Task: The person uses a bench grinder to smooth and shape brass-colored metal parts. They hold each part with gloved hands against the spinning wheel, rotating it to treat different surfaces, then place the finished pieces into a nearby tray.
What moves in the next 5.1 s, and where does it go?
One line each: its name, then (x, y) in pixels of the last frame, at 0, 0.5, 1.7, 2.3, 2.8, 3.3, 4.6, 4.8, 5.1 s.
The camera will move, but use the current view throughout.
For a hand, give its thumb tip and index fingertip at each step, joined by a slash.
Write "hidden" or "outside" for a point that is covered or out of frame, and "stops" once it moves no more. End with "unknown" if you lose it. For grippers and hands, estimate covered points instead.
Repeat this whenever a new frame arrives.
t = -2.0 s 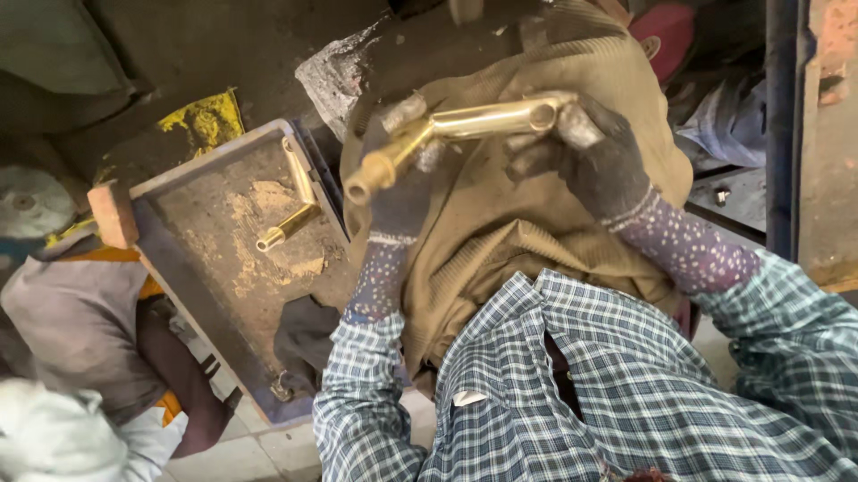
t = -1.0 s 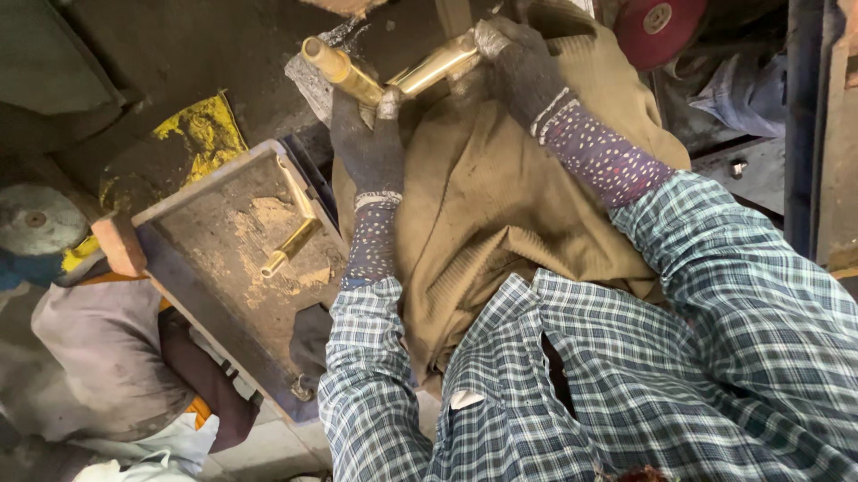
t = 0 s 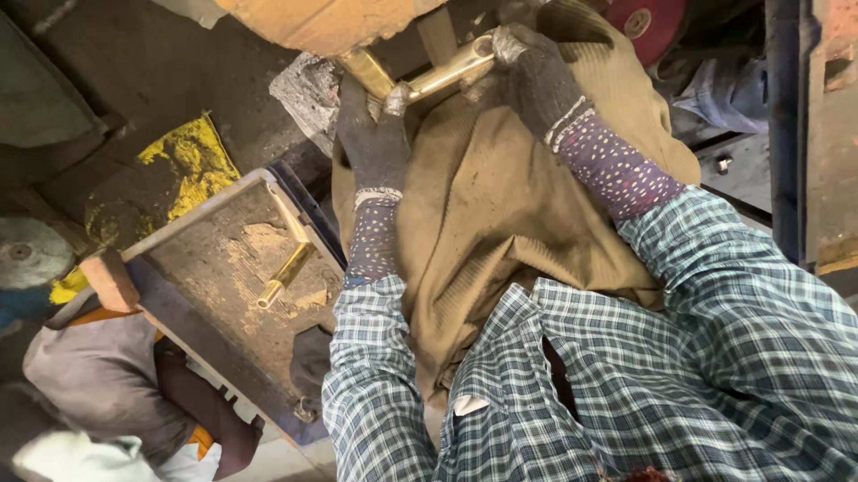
L-shaped brass faucet spout: (413, 91) (397, 90) (408, 77) (419, 140) (420, 94) (431, 67) (396, 75) (417, 69) (417, 70)
left hand: (400, 82)/(366, 56) (384, 83)/(363, 63) (393, 71)/(377, 53) (408, 160)/(408, 142) (409, 106)/(411, 96) (423, 72)/(418, 69) (388, 78)/(375, 57) (393, 63)/(375, 35) (402, 70)/(389, 48)
right hand: (502, 38)/(483, 45) (485, 36)/(470, 53) (503, 31)/(483, 39) (520, 165)/(511, 142) (516, 107)/(508, 97) (523, 48)/(508, 48) (491, 40)/(482, 46) (520, 24)/(506, 33) (511, 29)/(499, 35)

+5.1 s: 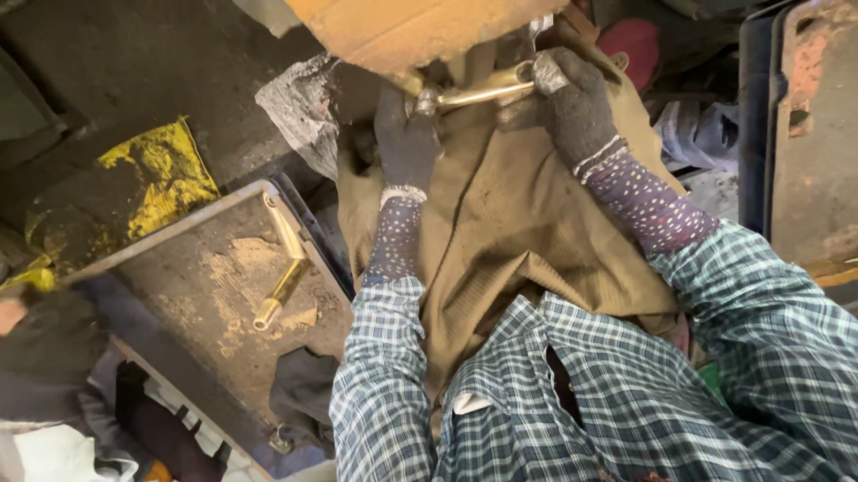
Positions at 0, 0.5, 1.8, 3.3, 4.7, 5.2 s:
L-shaped brass faucet spout: (445, 99) (420, 111) (487, 241) (456, 97) (469, 86) (458, 93)
left hand: (428, 99)/(419, 77) (408, 113)/(393, 89) (371, 261)/(396, 234) (428, 82)/(427, 73) (440, 65)/(436, 54) (429, 79)/(423, 68)
right hand: (540, 70)/(526, 74) (511, 75)/(503, 78) (523, 404)/(512, 342) (557, 66)/(548, 55) (562, 48)/(559, 34) (551, 70)/(552, 30)

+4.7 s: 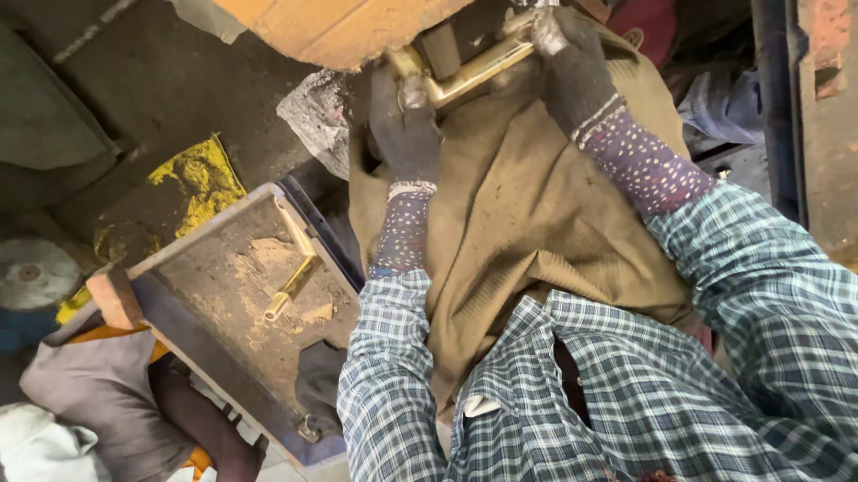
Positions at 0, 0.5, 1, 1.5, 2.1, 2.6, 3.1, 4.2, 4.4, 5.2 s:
L-shaped brass faucet spout: (442, 91) (437, 98) (432, 114) (431, 115) (415, 115) (429, 234) (434, 273) (414, 126) (408, 126) (404, 127)
left hand: (407, 76)/(406, 65) (405, 88)/(399, 78) (403, 104)/(401, 100) (390, 95)/(392, 85) (379, 107)/(379, 98) (422, 245)/(388, 212) (430, 296)/(390, 281) (387, 106)/(373, 88) (377, 104)/(369, 91) (373, 106)/(370, 94)
right hand: (534, 43)/(529, 29) (532, 64)/(526, 25) (504, 68)/(501, 56) (528, 54)/(509, 48) (493, 46)/(480, 62) (545, 215)/(520, 181) (568, 258)/(552, 215) (504, 60)/(484, 70) (493, 59)/(475, 74) (494, 56)/(474, 68)

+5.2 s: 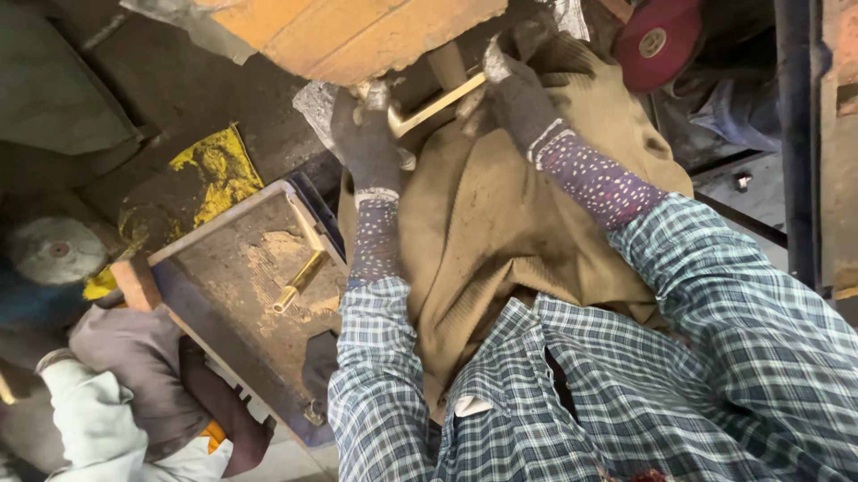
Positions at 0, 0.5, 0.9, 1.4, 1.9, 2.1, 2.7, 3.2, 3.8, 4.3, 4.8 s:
L-shaped brass faucet spout: (405, 126) (382, 140) (381, 136) (401, 119) (406, 127) (409, 183) (399, 307) (406, 320) (403, 192) (415, 108) (408, 102)
left hand: (374, 105)/(371, 93) (352, 111)/(351, 98) (348, 116)/(352, 98) (368, 92)/(372, 92) (382, 92)/(387, 95) (395, 160)/(391, 153) (394, 339)/(371, 303) (394, 386)/(361, 333) (390, 204)/(379, 186) (401, 106)/(386, 89) (389, 102)/(382, 85)
right hand: (494, 58)/(476, 69) (472, 70)/(456, 83) (466, 67)/(450, 85) (488, 53)/(472, 68) (485, 49)/(478, 77) (503, 129)/(490, 134) (521, 386)/(504, 338) (518, 404)/(513, 344) (487, 270)/(489, 229) (489, 110)/(481, 99) (481, 89)/(475, 87)

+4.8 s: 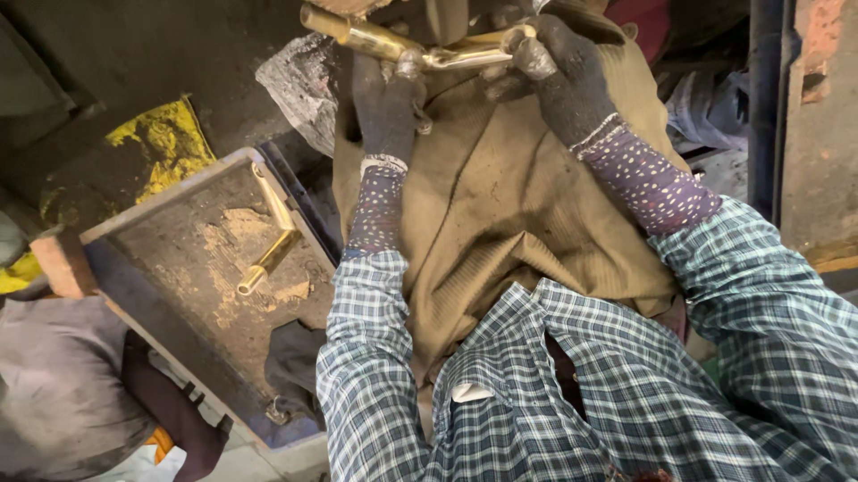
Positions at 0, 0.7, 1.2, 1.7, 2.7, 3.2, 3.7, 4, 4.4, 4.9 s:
L-shaped brass faucet spout: (432, 58) (409, 75) (378, 111) (415, 198) (567, 249) (493, 252) (486, 192) (477, 196) (484, 201) (515, 163)
left hand: (407, 59)/(399, 40) (394, 75)/(381, 57) (371, 145)/(345, 120) (379, 255)/(361, 220) (538, 248)/(536, 236) (372, 208)/(333, 198) (362, 194)/(357, 167) (357, 211)/(369, 179) (437, 244)/(430, 217) (423, 197)/(430, 173)
right hand: (524, 42)/(508, 43) (499, 43)/(485, 50) (489, 195)/(478, 164) (481, 342)/(474, 291) (588, 224)/(550, 253) (576, 303)/(567, 253) (540, 213)/(547, 176) (562, 196)/(555, 159) (580, 180)/(571, 163) (576, 139)/(566, 100)

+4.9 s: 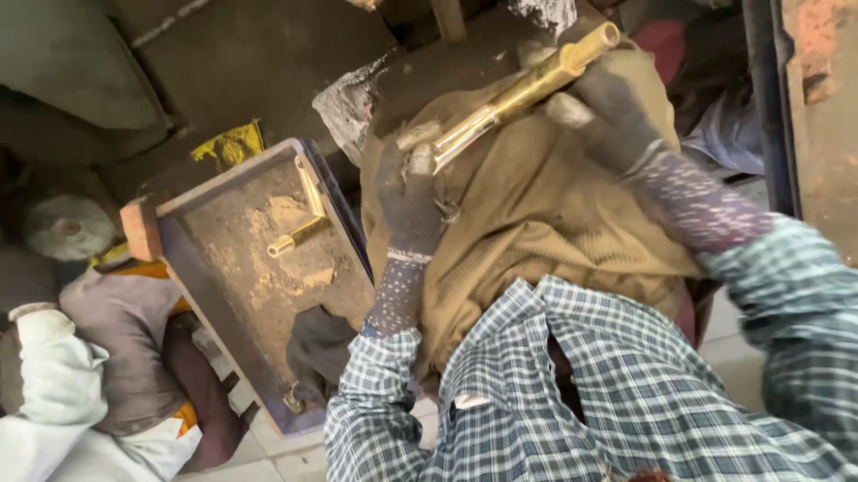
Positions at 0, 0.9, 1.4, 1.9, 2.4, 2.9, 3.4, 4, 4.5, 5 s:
L-shaped brass faucet spout: (496, 112) (478, 56) (484, 60) (489, 62) (494, 66) (502, 201) (495, 238) (493, 175) (458, 173) (440, 94)
left hand: (418, 145)/(426, 128) (404, 88)/(402, 56) (394, 72)/(407, 52) (404, 60)/(419, 50) (422, 59)/(440, 59) (406, 123)/(428, 111) (429, 123)/(449, 109) (484, 207)/(462, 168) (452, 177)/(425, 153) (408, 103)/(385, 74)
right hand: (546, 86)/(534, 51) (503, 26)/(503, 28) (494, 10)/(493, 14) (495, 6)/outside (494, 10)/(507, 5) (528, 237)/(532, 183) (516, 295)/(533, 237) (461, 211)/(487, 173) (560, 110)/(556, 73) (519, 78)/(513, 55)

